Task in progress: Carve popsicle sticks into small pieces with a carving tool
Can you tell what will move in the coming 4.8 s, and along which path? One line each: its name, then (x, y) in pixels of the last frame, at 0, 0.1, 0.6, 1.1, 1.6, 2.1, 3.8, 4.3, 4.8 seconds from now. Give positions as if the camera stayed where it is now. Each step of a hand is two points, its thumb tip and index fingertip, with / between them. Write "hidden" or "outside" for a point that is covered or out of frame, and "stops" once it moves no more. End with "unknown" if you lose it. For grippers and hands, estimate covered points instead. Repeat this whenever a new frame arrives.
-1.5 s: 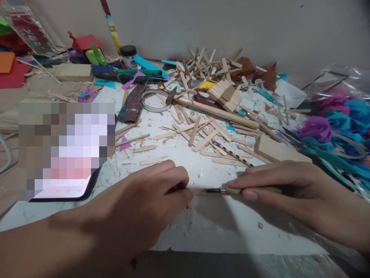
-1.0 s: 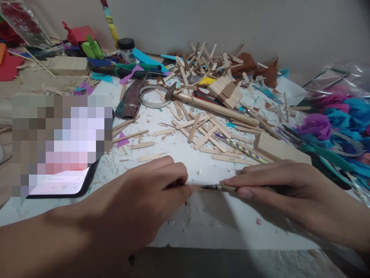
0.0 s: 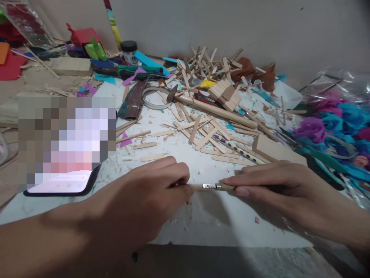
carving tool with olive wooden handle: (254, 188) (252, 187) (258, 188) (256, 189) (255, 188) (253, 188) hidden (258, 186) (273, 186)
notched popsicle stick: (197, 187) (196, 187) (198, 187) (198, 188) (198, 187) (198, 187) (198, 188) (200, 190) (207, 201)
left hand: (177, 194)/(184, 206) (178, 194)/(185, 206) (179, 188)/(182, 207) (183, 189)/(182, 207) (174, 190)/(180, 208) (177, 191)/(186, 204) (182, 186)/(184, 203) (173, 193)/(181, 207) (177, 194)/(182, 216)
right hand: (231, 192)/(217, 190) (230, 191)/(217, 191) (236, 192)/(225, 192) (238, 190)/(226, 187) (244, 190)/(230, 185) (239, 192)/(227, 185) unknown

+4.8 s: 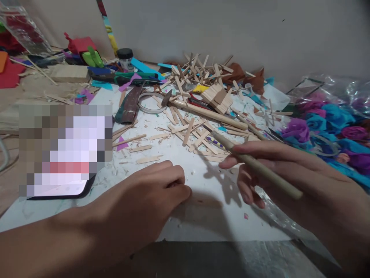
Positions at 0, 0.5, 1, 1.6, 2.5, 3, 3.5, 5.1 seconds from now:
carving tool with olive wooden handle: (254, 183) (269, 182) (264, 179) (250, 186) (253, 177) (258, 190) (247, 178) (258, 231)
left hand: (171, 194)/(175, 215) (174, 194)/(182, 212) (172, 200)/(173, 221) (178, 195)/(169, 224) (175, 198)/(173, 221) (174, 199)/(167, 228) (172, 199)/(173, 223) (176, 200)/(182, 215)

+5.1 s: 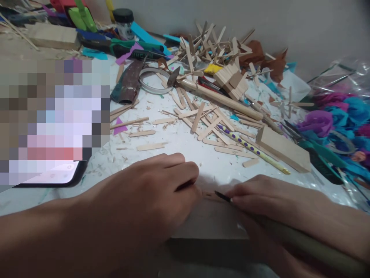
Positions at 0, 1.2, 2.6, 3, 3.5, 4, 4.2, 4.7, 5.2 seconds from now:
carving tool with olive wooden handle: (286, 236) (275, 245) (315, 210) (293, 175) (284, 176) (274, 173) (280, 178) (240, 165) (255, 167)
notched popsicle stick: (208, 196) (205, 197) (207, 193) (204, 195) (206, 204) (207, 209) stops
left hand: (184, 194)/(189, 210) (181, 191)/(186, 215) (175, 183)/(181, 203) (183, 182)/(189, 203) (190, 186)/(180, 209) (189, 189)/(185, 211) (188, 189)/(182, 213) (188, 187)/(186, 214) (186, 187)/(182, 213)
right hand: (249, 207)/(236, 206) (239, 220)/(220, 212) (246, 190)/(246, 201) (234, 177)/(233, 188) (220, 185)/(222, 199) (214, 190)/(220, 209) (215, 196)/(221, 216) (213, 180)/(222, 203) (220, 193)/(216, 194)

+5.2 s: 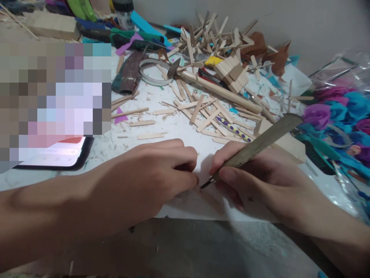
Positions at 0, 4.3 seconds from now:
notched popsicle stick: (204, 195) (197, 183)
left hand: (185, 173)/(181, 197) (179, 168)/(182, 193)

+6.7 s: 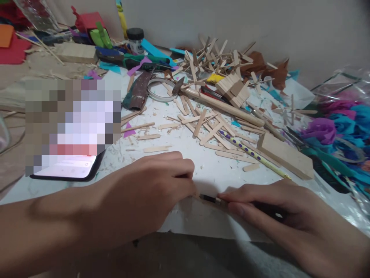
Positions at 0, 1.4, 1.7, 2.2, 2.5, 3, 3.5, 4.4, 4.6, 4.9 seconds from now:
notched popsicle stick: (200, 198) (275, 173) (201, 89) hidden (198, 33) (223, 129) (229, 157) (229, 161) (227, 146) (234, 190)
short popsicle stick piece: (251, 168) hidden hidden hidden (226, 155) (224, 167) (239, 181) (241, 182) (251, 157) (264, 168)
left hand: (186, 184)/(183, 210) (291, 175)/(249, 170) (220, 106)/(191, 116) unknown

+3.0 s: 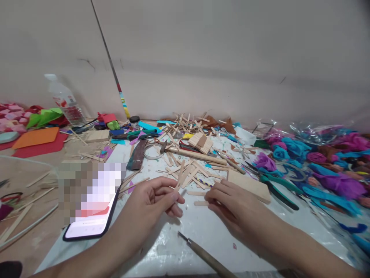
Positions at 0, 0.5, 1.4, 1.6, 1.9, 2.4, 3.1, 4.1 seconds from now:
carving tool with olive wooden handle: (207, 257) (207, 257) (207, 257) (207, 257) (207, 257) (238, 185) (213, 197) (206, 202)
notched popsicle stick: (182, 181) (194, 196) (197, 199) (190, 189) (199, 219) (195, 227) (193, 229) (190, 228)
short popsicle stick piece: (202, 204) (201, 211) (203, 212) (209, 193) (214, 200) (226, 214) hidden hidden
left hand: (190, 189)/(180, 189) (195, 208)/(189, 215) (184, 211)/(188, 216) (185, 201)/(186, 212) (189, 216)/(189, 231) (180, 220)/(183, 236) (175, 223)/(183, 244) (174, 222)/(183, 244)
right hand: (210, 201)/(211, 210) (202, 214)/(198, 232) (201, 214)/(205, 235) (215, 195)/(210, 203) (211, 215)/(209, 217) (229, 188)/(220, 184) (194, 210)/(204, 225) (190, 214)/(203, 234)

